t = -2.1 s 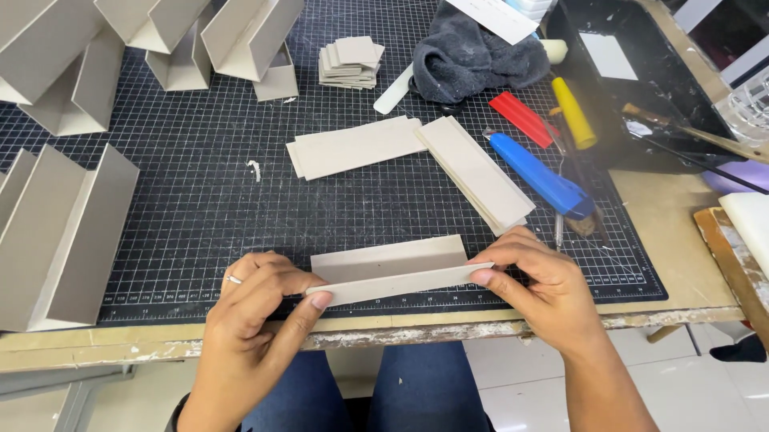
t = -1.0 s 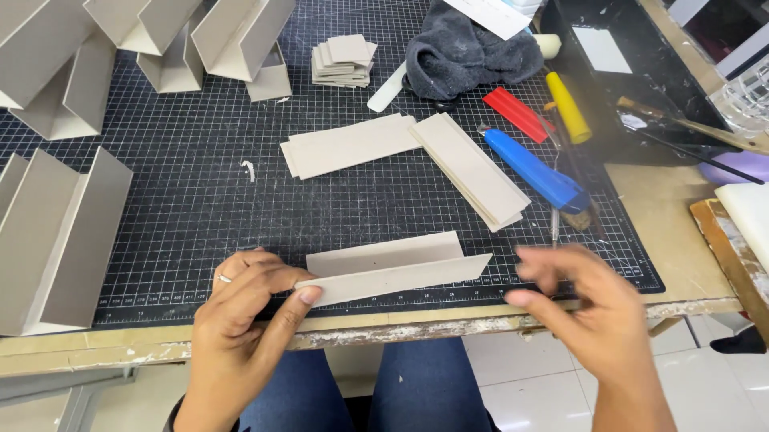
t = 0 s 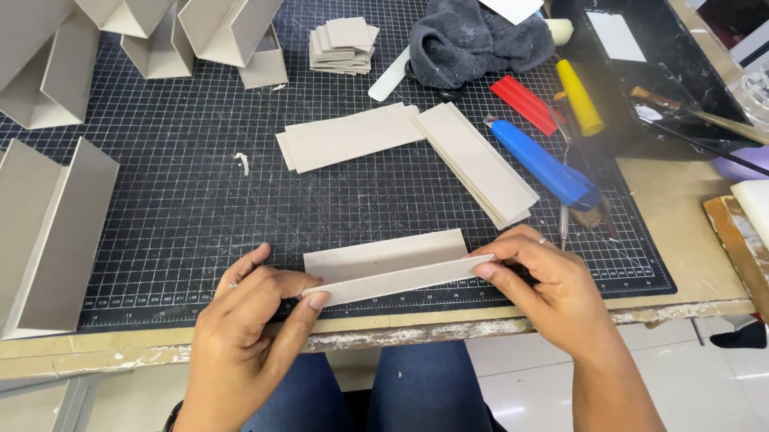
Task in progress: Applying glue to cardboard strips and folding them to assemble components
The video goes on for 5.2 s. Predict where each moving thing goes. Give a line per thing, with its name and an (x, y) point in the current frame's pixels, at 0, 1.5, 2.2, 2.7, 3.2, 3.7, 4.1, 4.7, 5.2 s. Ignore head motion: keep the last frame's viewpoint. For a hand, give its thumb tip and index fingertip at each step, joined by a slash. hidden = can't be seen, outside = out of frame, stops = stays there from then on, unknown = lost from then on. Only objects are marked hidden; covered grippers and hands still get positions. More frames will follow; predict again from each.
folded grey cardboard channel: (392, 269) (391, 270) (392, 271) (393, 270) (397, 268) (398, 267) (398, 268) (398, 268) (409, 265)
left hand: (317, 297)/(315, 301) (318, 298)/(314, 304) (319, 298)/(314, 306) (313, 297)/(314, 302) (310, 299)/(316, 296) (312, 298)/(315, 295) (312, 299)/(316, 295) (313, 302)/(318, 291) (377, 285)/(390, 263)

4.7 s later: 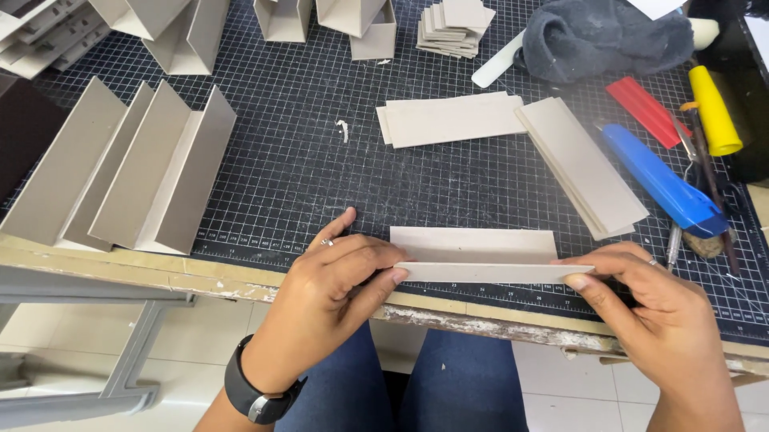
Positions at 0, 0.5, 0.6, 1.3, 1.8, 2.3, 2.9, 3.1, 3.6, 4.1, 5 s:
folded grey cardboard channel: (482, 259) (494, 258) (501, 258) (472, 257) stops
left hand: (398, 275)/(404, 265) (461, 271)/(479, 251) (461, 273)/(488, 250) (469, 277)/(505, 239) (494, 277)/(533, 233) (504, 278)/(545, 234) (503, 277)/(547, 232) stops
right hand: (576, 281)/(567, 270) (570, 282)/(563, 273) (569, 283)/(559, 270) (563, 286)/(560, 275) (564, 285)/(561, 274) (565, 286)/(563, 275) (562, 284)/(562, 273) (563, 285)/(562, 273) (563, 285)/(561, 275) (595, 299)/(562, 288) (581, 288)/(577, 256)

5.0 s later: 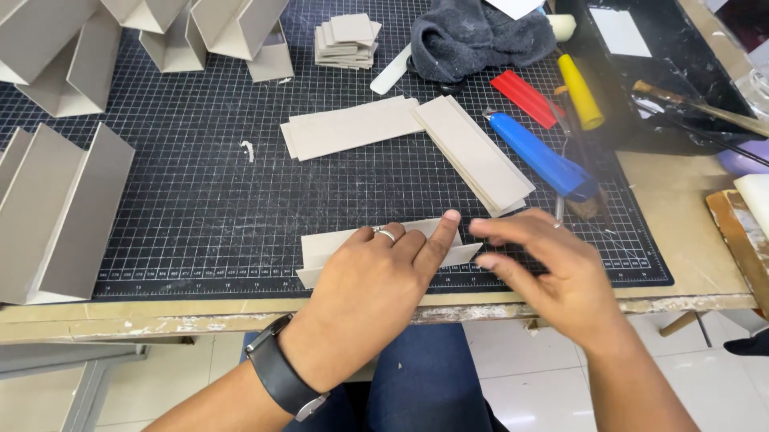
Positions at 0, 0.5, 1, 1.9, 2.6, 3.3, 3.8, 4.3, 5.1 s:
left hand: (415, 260)/(450, 212) (420, 258)/(450, 211) (422, 259)/(449, 208) (328, 268)/(367, 205) (289, 273)/(319, 245) (298, 281)/(317, 248) (289, 278)/(315, 248) (292, 279)/(317, 246) (305, 283)/(319, 247)
right hand: (482, 257)/(475, 230) (548, 255)/(519, 262) (459, 259)/(454, 244) (466, 256)/(456, 243) (469, 254)/(460, 234) (471, 256)/(464, 237) (473, 256)/(464, 233) (472, 256)/(463, 234) (468, 259)/(460, 240)

